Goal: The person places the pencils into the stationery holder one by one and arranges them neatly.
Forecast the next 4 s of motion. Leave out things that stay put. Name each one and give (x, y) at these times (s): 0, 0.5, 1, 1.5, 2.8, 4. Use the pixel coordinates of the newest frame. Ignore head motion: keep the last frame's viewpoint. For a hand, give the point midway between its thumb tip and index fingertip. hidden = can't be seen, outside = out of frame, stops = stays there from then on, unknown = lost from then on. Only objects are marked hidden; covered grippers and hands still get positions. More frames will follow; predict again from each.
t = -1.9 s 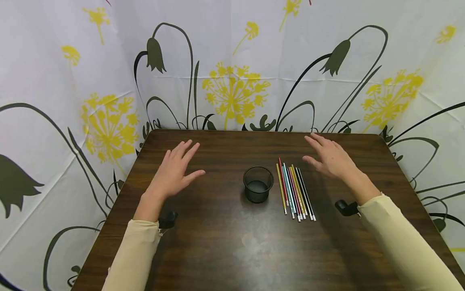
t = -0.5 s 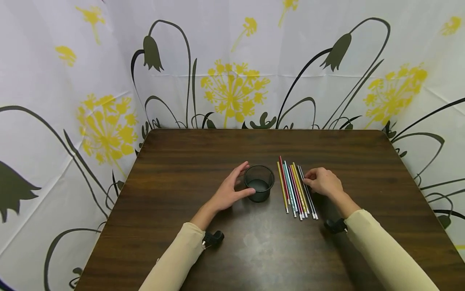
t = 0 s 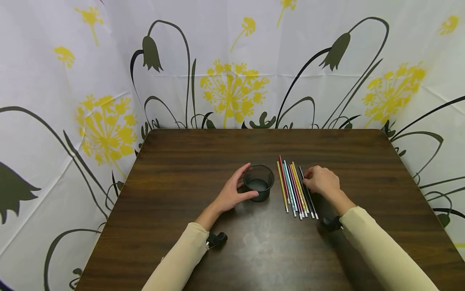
dark blue pencil: (309, 192) (311, 193) (314, 178) (299, 150) (261, 178) (260, 170)
right hand: (295, 178) (296, 178) (302, 163) (291, 138) (251, 177) (251, 167)

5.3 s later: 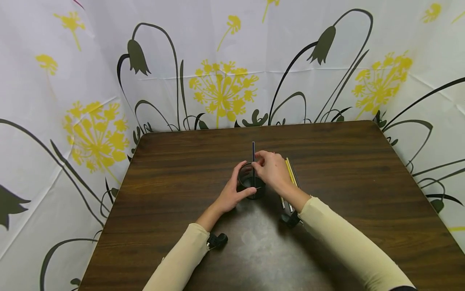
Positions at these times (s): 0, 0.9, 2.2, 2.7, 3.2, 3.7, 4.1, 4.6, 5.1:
black pencil: hidden hidden (304, 190) (305, 189) (300, 165) (277, 150) (265, 159) (259, 167) (258, 169)
right hand: (245, 159) (254, 154) (289, 176) (291, 175) (288, 151) (271, 140) (256, 155) (250, 162) (249, 166)

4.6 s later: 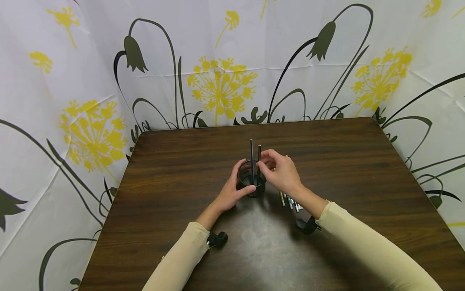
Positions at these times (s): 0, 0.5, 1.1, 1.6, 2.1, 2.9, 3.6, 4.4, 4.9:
right hand: (250, 161) (248, 164) (248, 160) (246, 158) (246, 156) (245, 155) (247, 154) (283, 169) (285, 172)

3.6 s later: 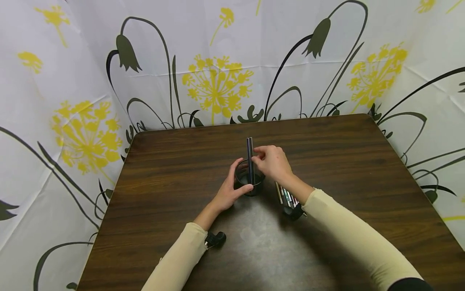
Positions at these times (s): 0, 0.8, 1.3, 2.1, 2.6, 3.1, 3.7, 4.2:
yellow pencil: (292, 178) (292, 178) (295, 179) (300, 179) (291, 150) (265, 150) (251, 164) (248, 166)
right hand: (244, 153) (281, 168) (282, 170) (286, 170) (280, 141) (256, 144) (241, 164) (239, 166)

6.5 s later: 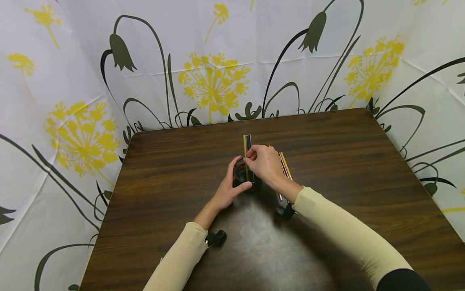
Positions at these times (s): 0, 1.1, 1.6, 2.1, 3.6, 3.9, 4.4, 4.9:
yellow pencil: (291, 177) (291, 177) (292, 179) (295, 180) (274, 138) (263, 150) (255, 163) (255, 163)
right hand: (237, 159) (280, 168) (280, 169) (281, 171) (267, 132) (255, 146) (248, 162) (246, 162)

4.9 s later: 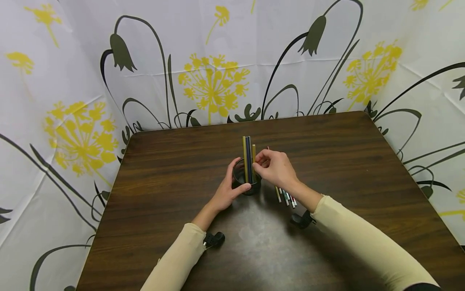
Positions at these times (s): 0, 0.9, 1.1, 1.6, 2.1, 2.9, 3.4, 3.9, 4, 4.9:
red pencil: (287, 180) (287, 180) (287, 180) (287, 180) (287, 180) (287, 180) (288, 180) (291, 182) (293, 183) (288, 151)
right hand: (246, 164) (244, 158) (243, 158) (243, 157) (243, 156) (275, 165) (275, 171) (278, 173) (279, 174) (276, 142)

